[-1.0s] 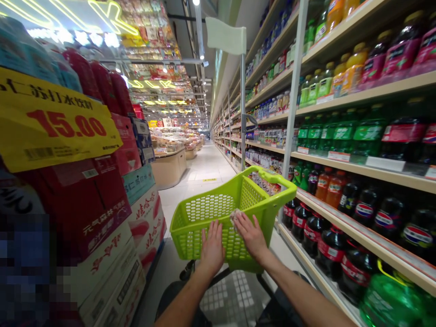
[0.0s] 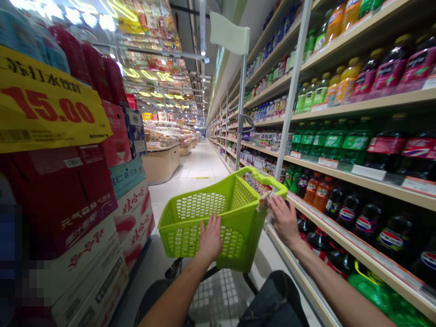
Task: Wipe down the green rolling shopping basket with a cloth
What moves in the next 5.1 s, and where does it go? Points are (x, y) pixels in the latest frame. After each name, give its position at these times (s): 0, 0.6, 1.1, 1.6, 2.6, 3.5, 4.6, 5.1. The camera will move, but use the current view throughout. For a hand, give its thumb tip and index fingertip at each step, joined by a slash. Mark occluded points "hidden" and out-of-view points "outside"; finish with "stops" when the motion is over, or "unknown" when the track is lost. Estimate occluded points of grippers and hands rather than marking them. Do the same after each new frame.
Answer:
green rolling shopping basket: (218, 223) (215, 222) (216, 224) (217, 224) (225, 218) (228, 213) (237, 212) (236, 211)
small white cloth: (266, 200) (254, 201) (241, 204) (242, 205) (241, 206) (233, 225) (229, 233) (225, 227)
right hand: (276, 217)/(266, 205) (263, 199)/(254, 196) (253, 208)/(243, 204) (255, 210)/(244, 205) (243, 214)/(235, 206) (236, 243)/(226, 233) (234, 236)/(228, 230) (231, 236)/(224, 228)

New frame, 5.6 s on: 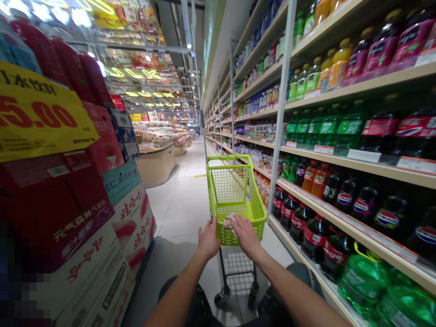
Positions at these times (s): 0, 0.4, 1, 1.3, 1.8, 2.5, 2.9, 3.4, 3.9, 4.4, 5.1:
small white cloth: (229, 223) (231, 223) (253, 218) (242, 233) (224, 253) (227, 233) (240, 228) (251, 241) (230, 243) (211, 228) (240, 233)
left hand: (214, 241)/(217, 218) (219, 242)/(222, 220) (230, 243)/(231, 221) (239, 236)/(239, 232) (229, 248)/(232, 252) (212, 261)/(212, 242) (226, 269)/(229, 243) (222, 267)/(224, 239) (213, 267)/(215, 240) (203, 264)/(204, 238) (226, 261)/(227, 236)
right hand: (237, 230)/(229, 223) (243, 231)/(235, 228) (255, 227)/(246, 220) (248, 237)/(238, 229) (232, 262)/(222, 242) (231, 249)/(224, 246) (246, 248)/(237, 242) (255, 251)/(245, 247) (228, 252)/(222, 249) (215, 251)/(210, 247) (246, 250)/(238, 245)

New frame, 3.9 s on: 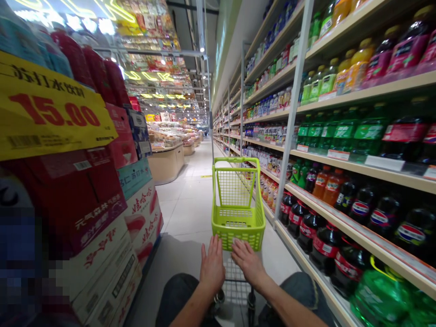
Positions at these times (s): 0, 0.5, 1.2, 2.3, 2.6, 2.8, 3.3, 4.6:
small white cloth: (234, 243) (217, 227) (245, 234) (248, 223) (262, 223) (245, 224) (260, 223) (236, 220)
left hand: (217, 265)/(220, 239) (207, 261)/(209, 236) (230, 261)/(232, 236) (221, 244)/(226, 226) (219, 238)/(224, 223) (220, 240)/(223, 223) (219, 235)/(223, 223) (214, 244)/(218, 226)
right hand: (233, 253)/(227, 249) (219, 250)/(214, 245) (251, 251)/(243, 246) (247, 232)/(241, 226) (262, 230)/(255, 224) (247, 231)/(241, 225) (265, 229)/(257, 221) (239, 229)/(233, 223)

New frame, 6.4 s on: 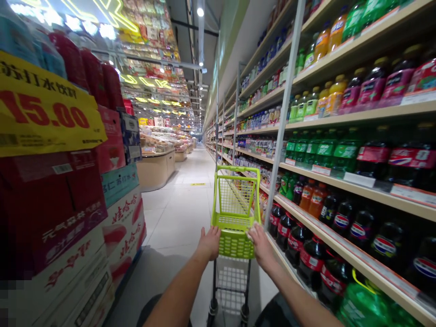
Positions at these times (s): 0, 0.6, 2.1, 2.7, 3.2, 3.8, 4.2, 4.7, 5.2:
green rolling shopping basket: (236, 216) (232, 219) (208, 217) (202, 222) (211, 230) (211, 230) (211, 231) stops
small white cloth: (251, 233) (245, 236) (232, 239) (243, 236) (240, 223) (238, 227) (226, 226) (221, 228) (206, 225)
left hand: (215, 250)/(221, 229) (211, 254)/(215, 234) (207, 248)/(210, 224) (202, 245)/(208, 221) (201, 236)/(207, 217) (205, 241)/(209, 219) (213, 233)/(217, 216) (217, 225)/(220, 224) (200, 223)/(208, 215)
right hand: (247, 236)/(242, 233) (250, 243)/(241, 236) (239, 252)/(229, 234) (246, 238)/(241, 235) (246, 229)/(240, 222) (243, 232)/(235, 223) (233, 233)/(227, 218) (243, 247)/(234, 225) (249, 248)/(238, 228)

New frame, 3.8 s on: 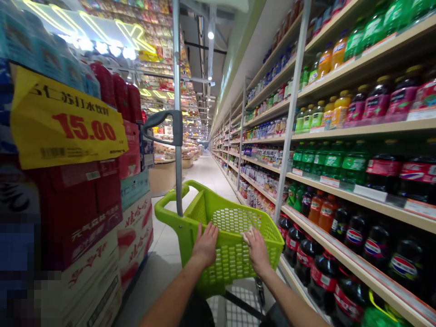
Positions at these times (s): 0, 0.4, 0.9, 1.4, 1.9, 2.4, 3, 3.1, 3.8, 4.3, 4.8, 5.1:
small white cloth: (246, 237) (235, 235) (229, 237) (215, 233) (208, 226) (202, 219) (208, 231) (213, 235) (238, 238) (253, 238) (251, 236) (261, 242)
left hand: (214, 250)/(218, 228) (222, 242)/(226, 225) (226, 234)/(229, 233) (209, 231)/(217, 224) (203, 225)/(210, 220) (199, 224)/(205, 215) (204, 241)/(206, 223) (201, 244)/(206, 223) (208, 246)/(209, 223) (209, 246)/(210, 223) (213, 248)/(215, 225) (215, 247)/(218, 225)
right hand: (251, 243)/(243, 233) (242, 243)/(236, 228) (251, 258)/(242, 235) (258, 260)/(247, 238) (260, 260)/(249, 241) (260, 258)/(250, 239) (208, 237)/(206, 224) (218, 236)/(212, 229) (241, 247)/(234, 237) (262, 256)/(252, 240) (260, 252)/(252, 237) (268, 251)/(262, 237)

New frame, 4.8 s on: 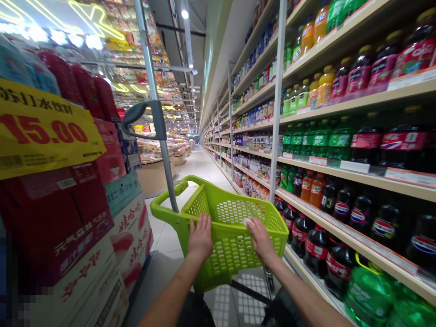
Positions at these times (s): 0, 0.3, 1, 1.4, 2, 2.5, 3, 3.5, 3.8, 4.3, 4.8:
small white cloth: (247, 223) (257, 227) (252, 226) (245, 224) (256, 224) (284, 227) (281, 223) (282, 224) (246, 223) (249, 222) (251, 222)
right hand: (257, 236)/(248, 223) (264, 234)/(258, 222) (261, 234)/(253, 223) (251, 231)/(244, 222) (260, 224)/(255, 220) (287, 228)/(281, 222) (284, 227)/(278, 219) (283, 228)/(275, 220) (255, 231)/(246, 222) (259, 231)/(250, 221) (260, 229)/(250, 221)

